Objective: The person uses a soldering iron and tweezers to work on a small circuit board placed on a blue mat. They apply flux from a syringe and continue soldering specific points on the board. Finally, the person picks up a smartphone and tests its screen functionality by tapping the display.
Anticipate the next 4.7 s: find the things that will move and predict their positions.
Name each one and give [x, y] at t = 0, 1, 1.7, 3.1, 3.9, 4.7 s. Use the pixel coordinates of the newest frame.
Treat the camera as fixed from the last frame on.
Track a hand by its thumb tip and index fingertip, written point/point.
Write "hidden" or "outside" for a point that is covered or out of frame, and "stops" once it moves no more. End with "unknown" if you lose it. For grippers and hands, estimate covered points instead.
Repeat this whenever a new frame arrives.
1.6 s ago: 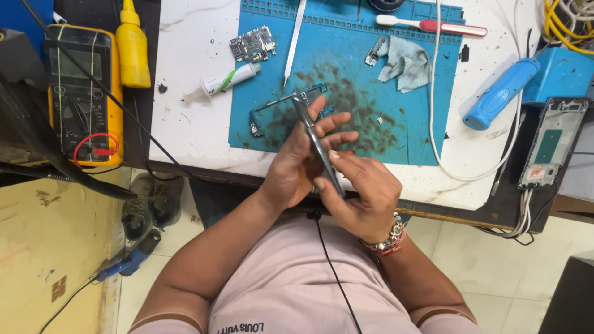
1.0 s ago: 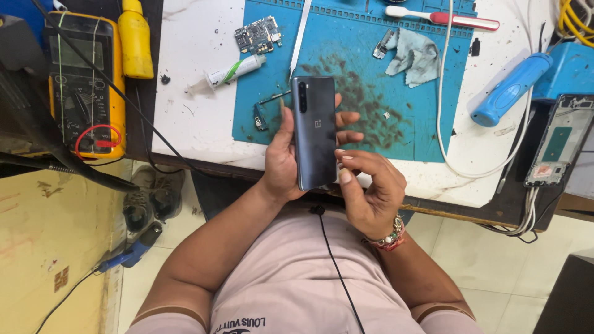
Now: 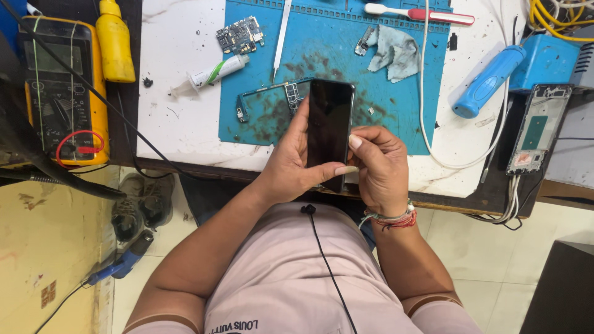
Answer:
dark blue-gray smartphone: [329, 135] [329, 134] [328, 133] [328, 136] [325, 136] [291, 140]
left hand: [341, 169]/[317, 92] [340, 168]/[316, 91] [339, 170]/[318, 92] [336, 170]/[323, 93] [336, 164]/[320, 94] [235, 102]/[319, 122]
right hand: [356, 140]/[354, 137] [359, 141]/[352, 138] [355, 141]/[352, 138] [352, 145]/[347, 140] [350, 153]/[351, 133] [319, 166]/[315, 150]

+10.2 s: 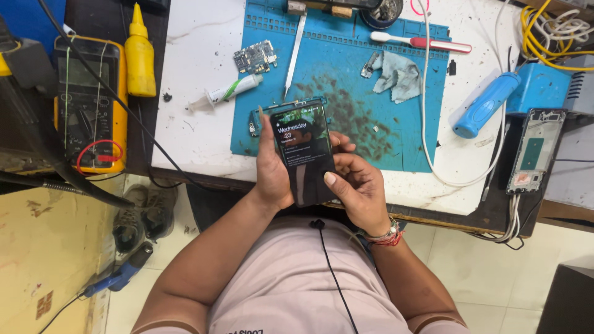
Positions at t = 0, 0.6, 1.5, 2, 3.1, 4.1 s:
dark blue-gray smartphone: [305, 155] [307, 155] [308, 155] [307, 155] [306, 160] [343, 127]
left hand: [259, 117]/[332, 138] [260, 115]/[332, 139] [264, 115]/[334, 142] [262, 115]/[330, 137] [264, 116]/[333, 143] [279, 124]/[338, 115]
right hand: [329, 177]/[325, 164] [328, 177]/[324, 166] [329, 177]/[326, 166] [327, 178]/[323, 165] [328, 179]/[323, 167] [358, 145]/[351, 132]

